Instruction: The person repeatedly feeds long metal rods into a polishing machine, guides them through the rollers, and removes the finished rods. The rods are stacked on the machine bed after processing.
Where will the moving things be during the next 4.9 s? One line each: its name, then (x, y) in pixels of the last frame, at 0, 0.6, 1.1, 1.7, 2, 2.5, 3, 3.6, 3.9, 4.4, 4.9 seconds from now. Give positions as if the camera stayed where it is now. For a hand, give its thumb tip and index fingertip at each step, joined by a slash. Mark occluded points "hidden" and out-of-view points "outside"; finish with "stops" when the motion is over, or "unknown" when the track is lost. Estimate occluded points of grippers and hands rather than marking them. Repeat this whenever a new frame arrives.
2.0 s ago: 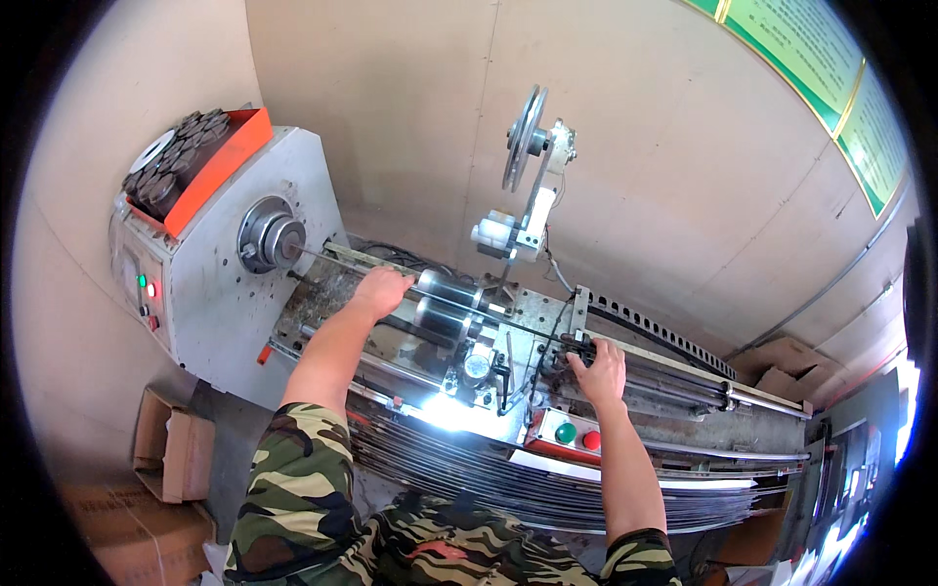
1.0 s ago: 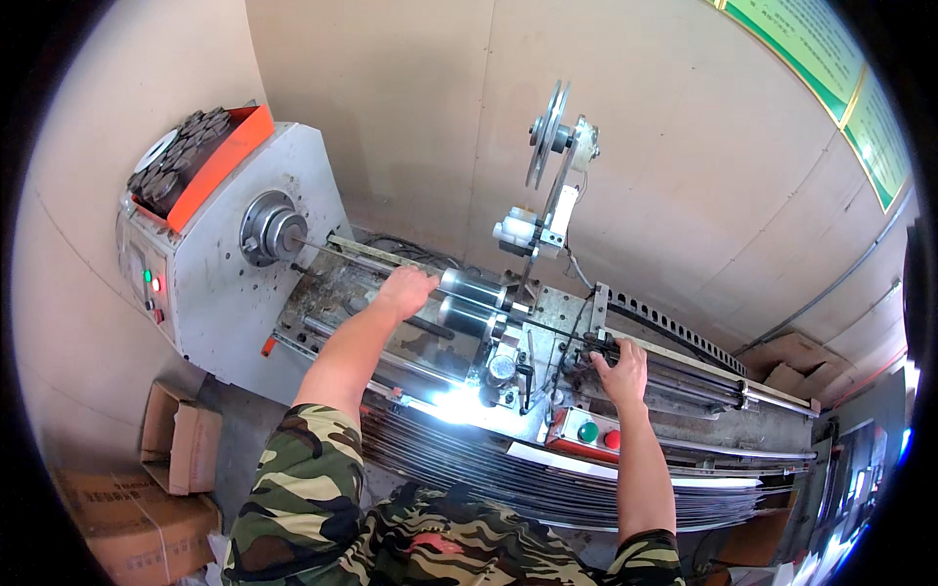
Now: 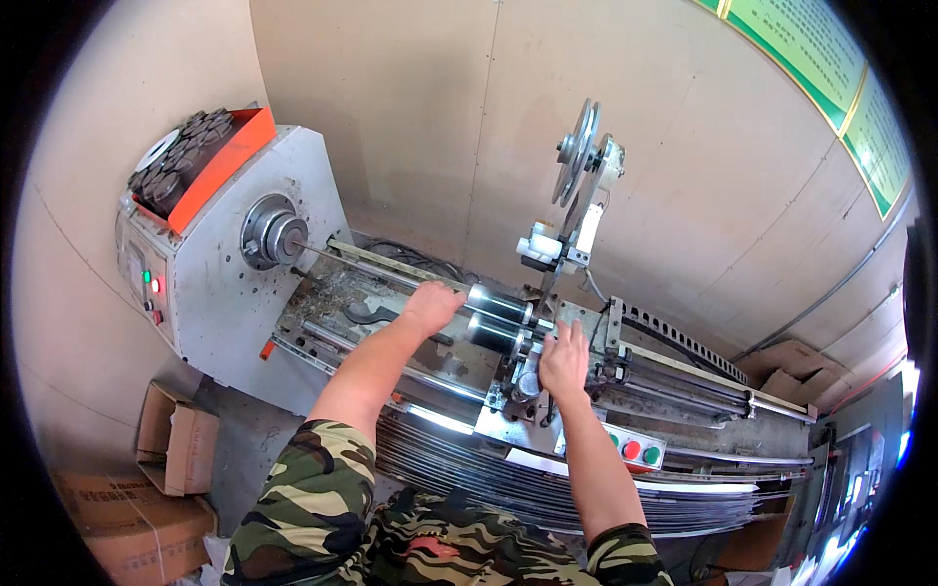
long thin metal rod: (451, 300) (458, 302) (466, 301) (460, 298) (466, 299) (490, 302) (502, 310) (504, 312) (498, 309) (488, 309) (475, 303)
left hand: (446, 306)/(453, 301) (457, 308)/(464, 302) (450, 301)/(456, 297) (386, 275)/(400, 269) (366, 265)/(378, 262) (419, 281)/(429, 277) (466, 303)/(477, 299) (480, 309)/(483, 307) (485, 312)/(491, 309) (502, 321)/(508, 317) (509, 324)/(512, 319)
right hand: (548, 338)/(560, 323) (546, 336)/(555, 324) (555, 335)/(565, 323) (568, 339)/(581, 329) (576, 339)/(588, 329) (582, 334)/(592, 325) (576, 341)/(586, 323) (572, 339)/(581, 324) (577, 342)/(585, 327) (587, 347)/(595, 334) (592, 348)/(600, 333)

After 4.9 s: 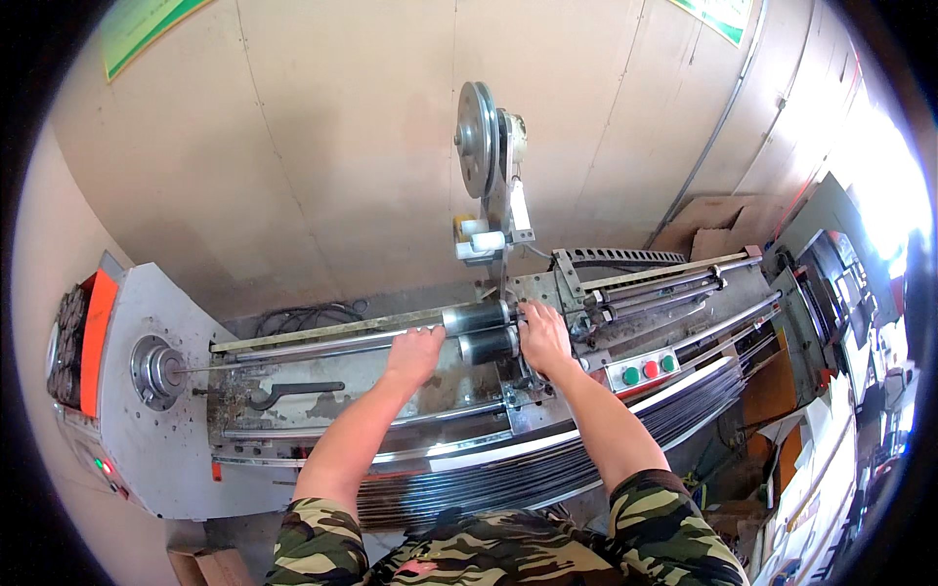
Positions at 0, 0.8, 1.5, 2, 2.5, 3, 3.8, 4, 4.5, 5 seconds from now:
long thin metal rod: (388, 344) (391, 341) (405, 348) (375, 370) (357, 376) (357, 377) (361, 379) (366, 379) (364, 379) (390, 364)
left hand: (431, 345)/(432, 339) (410, 345)/(414, 341) (398, 356)/(405, 347) (404, 368)/(410, 356) (437, 360)/(440, 350) (447, 357)/(446, 350) (467, 354)/(466, 342) (475, 352)/(474, 346) (483, 350)/(483, 337) (491, 349)/(494, 340)
right hand: (523, 325)/(523, 307) (509, 326)/(509, 305) (505, 334)/(504, 310) (506, 341)/(504, 317) (533, 338)/(533, 311) (540, 333)/(541, 308) (557, 328)/(557, 307) (564, 328)/(564, 306) (572, 326)/(573, 305) (580, 326)/(582, 303)

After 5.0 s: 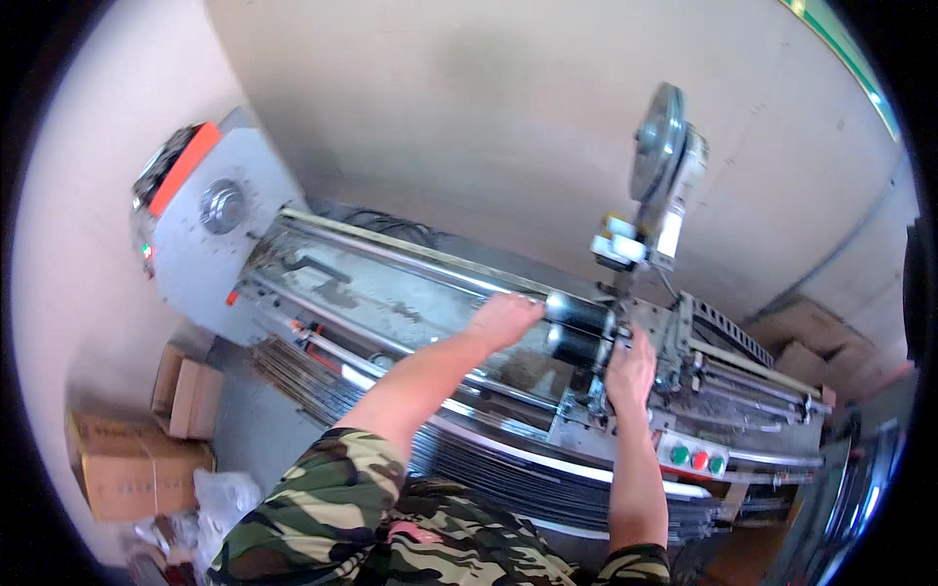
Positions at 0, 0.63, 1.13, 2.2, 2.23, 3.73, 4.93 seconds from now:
long thin metal rod: (425, 281) (449, 284) (447, 286) (396, 264) (393, 266) (430, 267) (481, 426)
left hand: (526, 322)/(534, 315) (523, 318)/(533, 309) (534, 321)/(544, 313) (394, 274)/(405, 268) (388, 271)/(399, 266) (305, 225)/(310, 220) (416, 412)/(419, 408)
right hand: (622, 349)/(637, 327) (622, 343)/(636, 321) (634, 345)/(646, 324) (518, 322)/(534, 305) (514, 320)/(529, 304) (443, 279)/(450, 275) (541, 457)/(548, 451)

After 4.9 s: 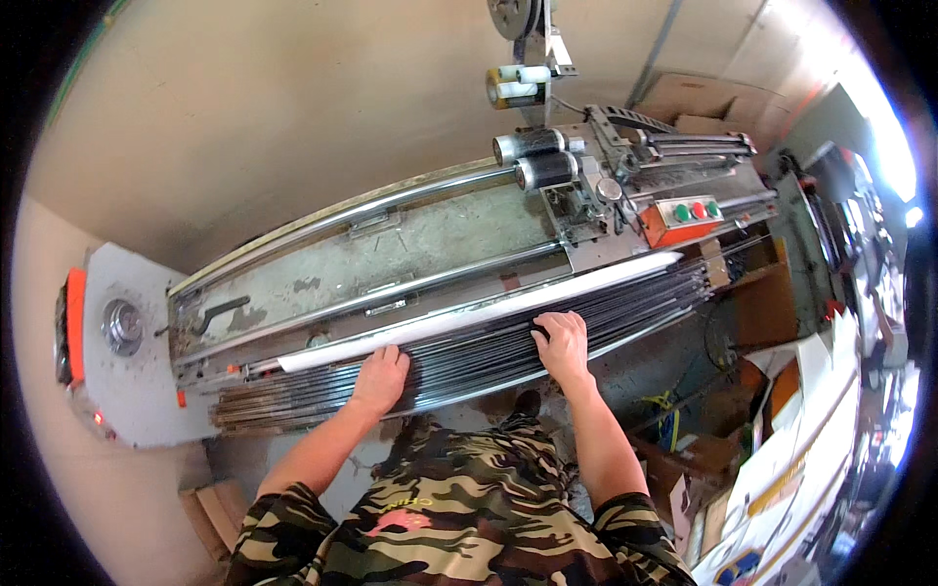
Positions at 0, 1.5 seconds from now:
left hand: (398, 373)/(399, 367) (540, 167)/(551, 182)
right hand: (534, 335)/(537, 324) (575, 238)/(587, 231)

